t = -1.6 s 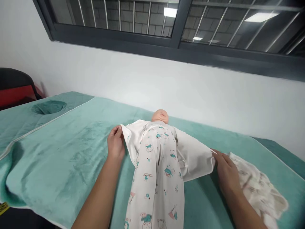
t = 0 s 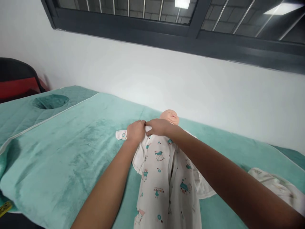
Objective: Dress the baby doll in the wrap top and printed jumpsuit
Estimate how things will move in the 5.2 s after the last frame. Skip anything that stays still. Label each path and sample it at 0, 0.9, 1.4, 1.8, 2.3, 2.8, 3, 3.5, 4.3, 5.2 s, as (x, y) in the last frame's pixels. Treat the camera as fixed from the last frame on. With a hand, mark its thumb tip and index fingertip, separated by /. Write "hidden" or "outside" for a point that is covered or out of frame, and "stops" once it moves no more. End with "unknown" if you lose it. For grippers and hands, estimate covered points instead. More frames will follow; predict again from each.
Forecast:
baby doll: (164, 130) (173, 133) (171, 133) (171, 133) (168, 133) (162, 129) (158, 126) (162, 128) (168, 139) (168, 139)
white wrap top with teal print: (148, 145) (142, 161) (147, 158) (246, 193) (244, 184) (244, 179) (237, 173) (233, 166) (266, 217) (266, 217)
white pants with teal print: (167, 184) (167, 184) (167, 184) (167, 184) (167, 184) (167, 184) (167, 184) (167, 184) (167, 192) (169, 211)
left hand: (142, 126)/(145, 127) (140, 132)/(140, 124) (137, 136)/(135, 129) (131, 136)/(129, 127) (196, 148)/(193, 143) (187, 139)/(186, 132) (181, 131)/(181, 126) (185, 133)/(184, 128) (169, 142)/(160, 131) (158, 176)/(154, 164)
right hand: (147, 135)/(146, 131) (159, 128)/(156, 124) (189, 138)/(183, 130) (194, 146)/(190, 136) (203, 144)/(199, 139) (209, 144)/(202, 139) (212, 144)/(206, 138) (214, 142)/(211, 136) (193, 144)/(188, 137) (187, 147)/(187, 153)

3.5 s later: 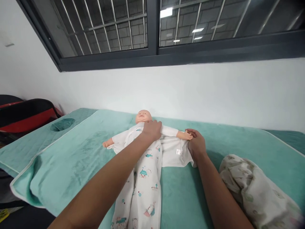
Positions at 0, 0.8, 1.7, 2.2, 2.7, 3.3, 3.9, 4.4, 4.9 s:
baby doll: (142, 130) (142, 139) stops
white wrap top with teal print: (174, 150) (156, 172) stops
white pants with teal print: (142, 181) (141, 181) (139, 193) (138, 198) (142, 180) (141, 188) (135, 213) (116, 226) (105, 173)
left hand: (157, 132)/(158, 128) (139, 141)/(136, 134) (129, 167)/(127, 159) (124, 183)/(126, 165) (128, 169)/(129, 160) (125, 193)/(125, 178) (110, 227)/(126, 199) outside/(94, 211) (107, 159)/(111, 149)
right hand: (187, 136)/(186, 131) (163, 140)/(161, 135) (152, 143)/(155, 148) (149, 170)/(156, 169) (151, 162)/(154, 159) (148, 192)/(152, 182) (140, 226)/(138, 212) outside/(135, 218) (102, 141)/(108, 134)

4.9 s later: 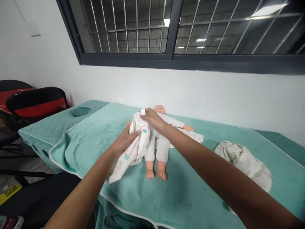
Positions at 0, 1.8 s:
left hand: (140, 132)/(138, 128) (109, 114)/(107, 113)
right hand: (140, 117)/(142, 114) (136, 106)/(138, 106)

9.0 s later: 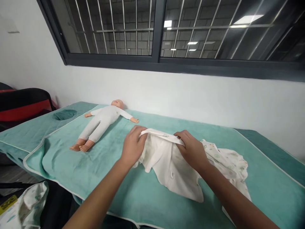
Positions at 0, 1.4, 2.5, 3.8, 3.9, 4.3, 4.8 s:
cream wrap top: (169, 159) (155, 144) (156, 138) (154, 139) (152, 138) (152, 138) (155, 139)
left hand: (145, 134)/(149, 133) (129, 125)/(128, 125) (150, 132)/(151, 129) (133, 142)/(137, 141) (127, 135)/(127, 132) (118, 124)/(119, 127) (124, 127)/(124, 124)
right hand: (180, 142)/(174, 139) (175, 128)/(178, 130) (154, 133)/(155, 128) (173, 155)/(171, 154) (167, 154)/(165, 150) (142, 135)/(146, 130) (141, 135)/(145, 129)

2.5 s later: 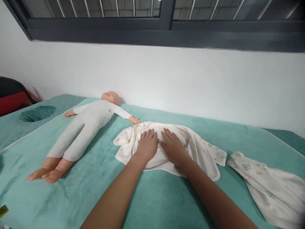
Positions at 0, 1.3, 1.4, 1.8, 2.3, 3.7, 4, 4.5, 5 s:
cream wrap top: (167, 148) (167, 158) (163, 154) (162, 150) (166, 151) stops
left hand: (157, 139)/(158, 133) (134, 165)/(139, 160) (123, 151)/(123, 144) (109, 131)/(112, 135) (119, 134)/(120, 129) (127, 158)/(130, 151) (116, 148)/(118, 146) (113, 150)/(113, 144) (116, 162)/(125, 157)
right hand: (164, 141)/(163, 133) (202, 189)/(197, 183) (191, 186)/(186, 175) (147, 145)/(151, 136) (145, 143)/(150, 134) (146, 126)/(145, 124) (149, 123)/(147, 120) (136, 135)/(132, 127) (147, 133)/(146, 127)

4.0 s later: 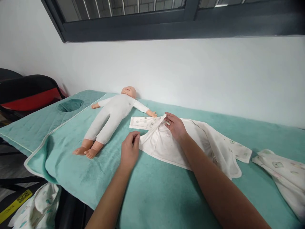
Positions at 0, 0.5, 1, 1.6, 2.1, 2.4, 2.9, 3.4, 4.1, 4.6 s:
cream wrap top: (186, 144) (187, 143) (188, 145) (187, 146) (183, 146) (184, 146) (189, 149) (188, 149) (189, 148) (192, 150)
left hand: (139, 136)/(141, 135) (137, 138)/(137, 133) (141, 148)/(148, 144) (148, 153)/(151, 151) (148, 152)/(150, 151) (149, 153)/(151, 152) (178, 172)/(181, 166) (206, 186)/(209, 179) (268, 202)/(253, 196) (277, 213)/(262, 209)
right hand: (168, 116)/(166, 113) (156, 127)/(151, 119) (165, 126)/(164, 121) (160, 149)/(163, 136) (188, 175)/(186, 169) (204, 175)/(204, 177) (237, 186)/(225, 184) (253, 159)/(252, 151) (256, 142)/(250, 135) (224, 149)/(219, 140)

